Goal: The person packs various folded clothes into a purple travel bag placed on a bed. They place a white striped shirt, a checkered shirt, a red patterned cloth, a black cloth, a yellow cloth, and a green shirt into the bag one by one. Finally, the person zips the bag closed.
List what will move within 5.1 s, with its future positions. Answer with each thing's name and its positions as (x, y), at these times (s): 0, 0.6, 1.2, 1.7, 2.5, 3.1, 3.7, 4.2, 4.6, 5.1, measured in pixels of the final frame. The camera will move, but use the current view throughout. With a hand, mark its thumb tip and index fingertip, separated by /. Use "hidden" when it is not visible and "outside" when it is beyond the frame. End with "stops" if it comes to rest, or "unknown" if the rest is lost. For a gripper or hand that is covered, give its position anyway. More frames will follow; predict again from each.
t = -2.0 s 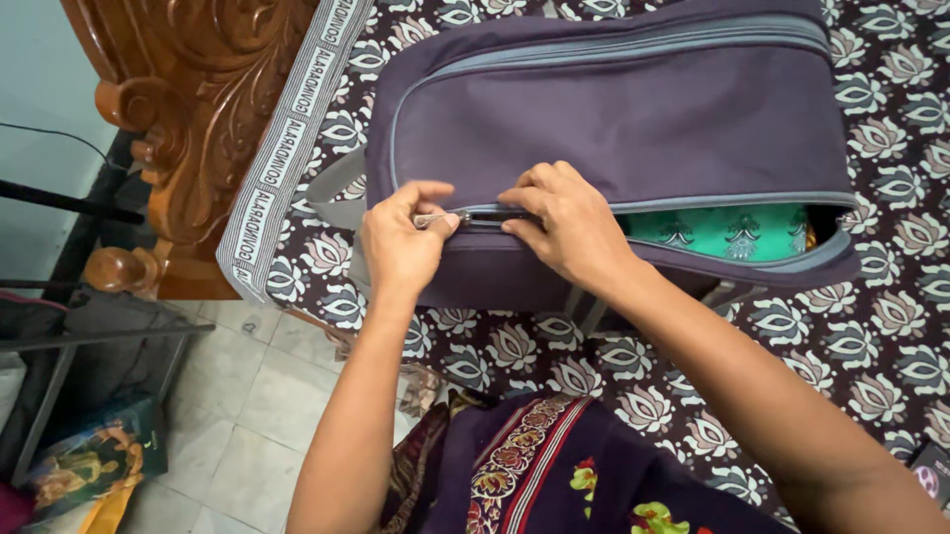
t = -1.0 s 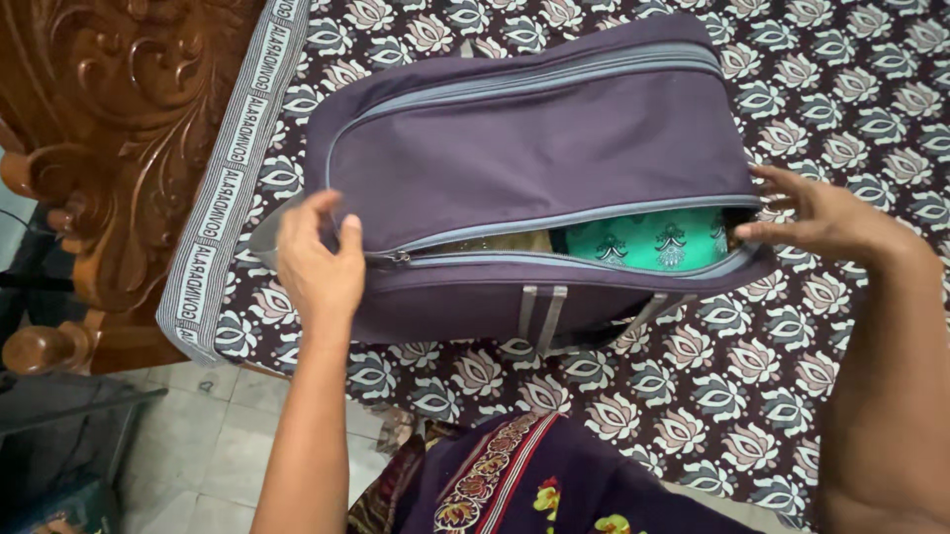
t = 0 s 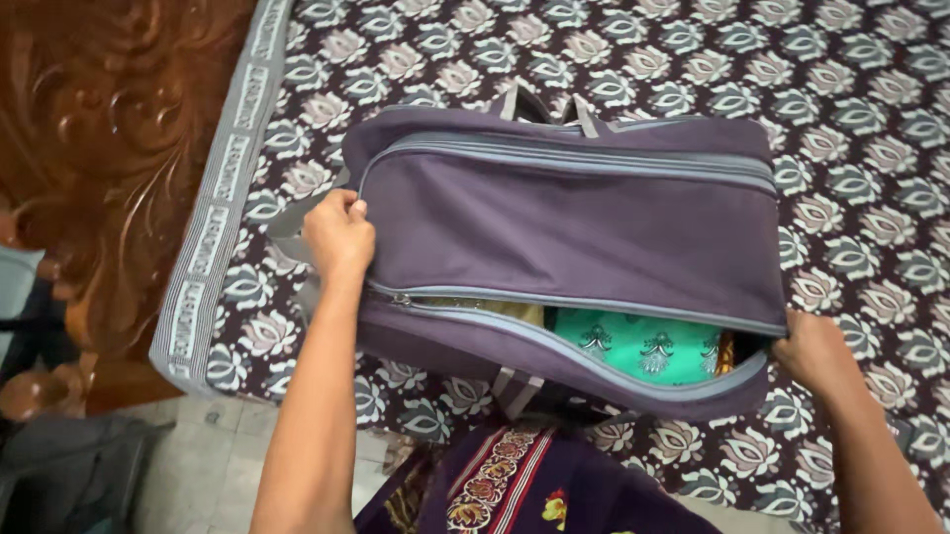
purple travel bag: (564, 255) (568, 255) (576, 276) (559, 280) (548, 282) (553, 279) (548, 282) (526, 278) (521, 276) (516, 278)
left hand: (360, 206)/(352, 198) (356, 228)/(336, 218) (393, 299)/(372, 297) (416, 297)/(402, 281) (428, 301)/(423, 295) (440, 310)/(432, 294) (439, 298)/(427, 292) (426, 295)/(414, 290) (432, 294)/(416, 284) (412, 291)/(404, 289)
right hand: (780, 338)/(782, 322) (784, 316)/(795, 277) (439, 322)/(419, 300) (421, 303)/(431, 287) (442, 318)/(446, 298) (469, 284)/(456, 272) (474, 302)/(460, 283) (475, 307)/(456, 289) (438, 294)/(424, 288) (431, 290)/(415, 289)

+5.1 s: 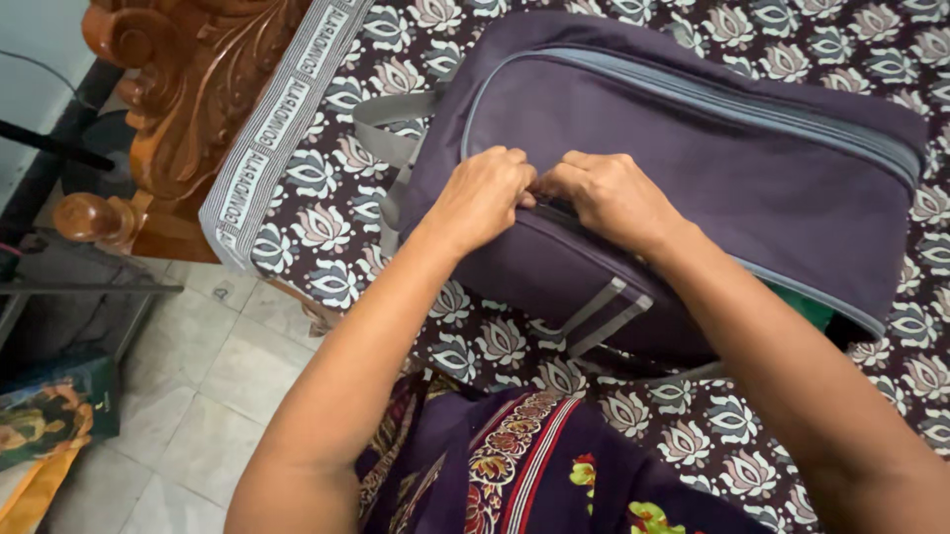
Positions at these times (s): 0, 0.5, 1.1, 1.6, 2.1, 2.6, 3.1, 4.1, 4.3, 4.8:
purple travel bag: (656, 193) (653, 188) (657, 193) (664, 194) (665, 195) (664, 197) (669, 197) (680, 192) (684, 185) (667, 193)
left hand: (526, 196)/(520, 192) (531, 201)/(531, 195) (561, 211)/(552, 206) (603, 225)/(601, 212) (610, 225)/(606, 213) (610, 222)/(608, 213) (611, 221)/(611, 212) (635, 224)/(627, 212) (769, 300)/(766, 271) (783, 296)/(791, 293)
right hand: (562, 190)/(545, 186) (596, 201)/(575, 195) (645, 224)/(635, 212) (630, 224)/(632, 216) (634, 223)/(629, 214) (635, 232)/(632, 222) (635, 225)/(626, 216) (814, 294)/(814, 282) (828, 293)/(829, 281) (889, 331)/(903, 322)

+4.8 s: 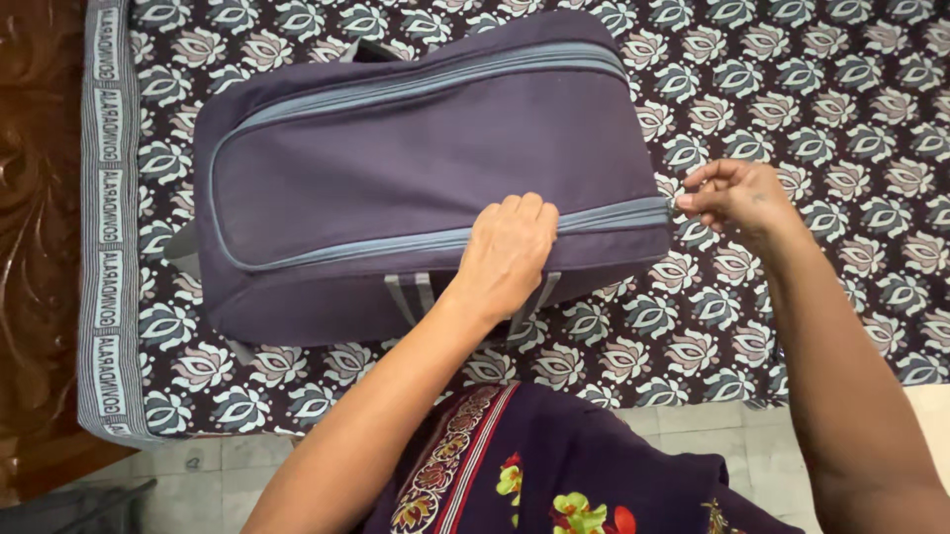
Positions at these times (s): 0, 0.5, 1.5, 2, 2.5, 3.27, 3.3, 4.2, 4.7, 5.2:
purple travel bag: (430, 185) (426, 192) (419, 206) stops
left hand: (545, 237)/(544, 233) (542, 240)/(523, 225) (413, 211)/(343, 141) (415, 202)/(351, 135) (405, 164)/(335, 97) (399, 161)/(332, 100) (399, 161)/(332, 100) (399, 165)/(337, 108) unknown
right hand: (680, 202)/(687, 189) (665, 193)/(675, 175) (452, 184)/(480, 110) (445, 182)/(471, 103) (449, 173)/(475, 95) (435, 152)/(457, 81) (435, 153)/(457, 81) (453, 156)/(464, 85) unknown

